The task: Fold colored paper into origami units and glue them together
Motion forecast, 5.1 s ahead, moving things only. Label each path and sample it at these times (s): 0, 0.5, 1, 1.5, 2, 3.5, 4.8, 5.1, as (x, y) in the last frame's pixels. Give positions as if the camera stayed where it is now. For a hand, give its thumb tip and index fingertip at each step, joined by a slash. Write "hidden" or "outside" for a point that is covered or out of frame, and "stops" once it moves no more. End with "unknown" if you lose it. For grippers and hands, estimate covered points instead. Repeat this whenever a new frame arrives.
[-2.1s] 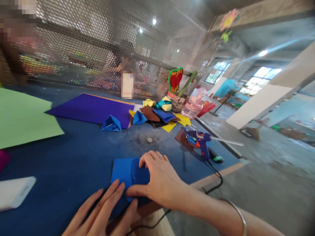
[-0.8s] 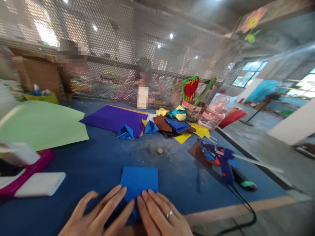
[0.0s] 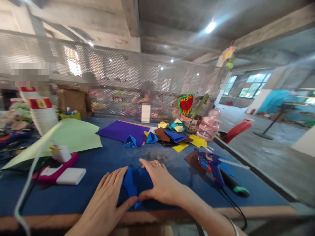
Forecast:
blue origami paper unit: (136, 184) (141, 146) (149, 141) (148, 143) (148, 148) (146, 150) (148, 150) (148, 152)
left hand: (132, 194)/(128, 169) (141, 152)/(141, 156) (149, 144)/(149, 144) (146, 143)/(144, 145) (146, 146)/(143, 147) (147, 147)/(144, 147) (146, 148)/(144, 150) (147, 148)/(144, 143)
right hand: (139, 202)/(140, 160) (142, 152)/(141, 150) (148, 148)/(150, 144) (148, 151)/(150, 149) (149, 154)/(148, 152) (152, 144)/(149, 144) (148, 155)/(147, 139) (148, 157)/(147, 139)

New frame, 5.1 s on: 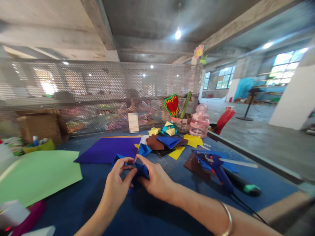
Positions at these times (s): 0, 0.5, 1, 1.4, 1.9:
blue origami paper unit: (140, 172) (137, 169) (139, 173) (138, 174) (133, 171)
left hand: (137, 168)/(134, 161) (135, 165)/(131, 168) (138, 171)/(134, 171) (137, 174)/(132, 176) (137, 169)/(133, 172)
right hand: (141, 179)/(136, 155) (136, 174)/(135, 167) (140, 176)/(143, 181) (141, 175)/(142, 177) (142, 165)/(135, 157)

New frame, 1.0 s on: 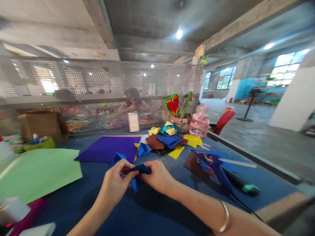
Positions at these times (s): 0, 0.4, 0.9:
right hand: (140, 175)/(143, 179) (141, 174)/(142, 175) (142, 164)/(135, 156)

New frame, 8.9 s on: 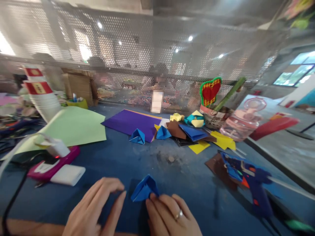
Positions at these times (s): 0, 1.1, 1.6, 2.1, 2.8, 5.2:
blue origami paper unit: (145, 189) (146, 196) (146, 198) (147, 196) (149, 192) (148, 199)
left hand: (125, 193)/(128, 182) (142, 197)/(157, 191) (137, 207)/(155, 193) (141, 202)/(154, 189) (142, 201)/(157, 186) unknown
right hand: (157, 212)/(147, 203) (158, 200)/(154, 200) (154, 198)/(154, 202) (155, 195)/(154, 200) (155, 195)/(154, 198) (152, 198)/(155, 177)

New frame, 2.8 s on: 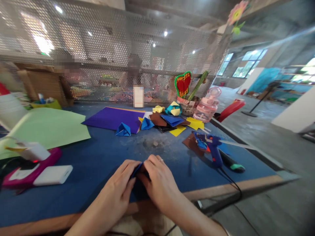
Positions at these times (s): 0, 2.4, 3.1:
right hand: (144, 172)/(143, 174) (142, 175)/(143, 158) (150, 170)/(152, 157)

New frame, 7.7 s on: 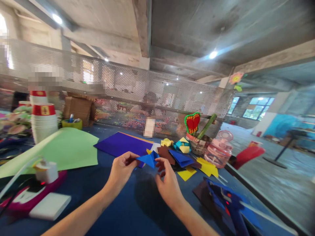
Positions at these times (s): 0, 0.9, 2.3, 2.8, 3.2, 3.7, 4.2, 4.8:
blue origami paper unit: (148, 160) (145, 169) (151, 165) (151, 164) (151, 163) (142, 167) (137, 174) (139, 176)
blue origami paper unit: (131, 162) (131, 162) (131, 162) (133, 162) (137, 161) (138, 164) hidden hidden
left hand: (140, 161)/(141, 159) (143, 168)/(141, 171) (136, 156)/(135, 156) (131, 164)/(136, 153) (134, 162)/(134, 162) (142, 170)/(144, 168) (139, 172)/(143, 173) (143, 173)/(143, 175)
right hand: (157, 173)/(155, 162) (155, 168)/(152, 158) (156, 163)/(157, 170) (156, 163)/(157, 166) (154, 165)/(154, 165) (152, 176)/(143, 174) (150, 180)/(140, 179) (150, 179)/(142, 179)

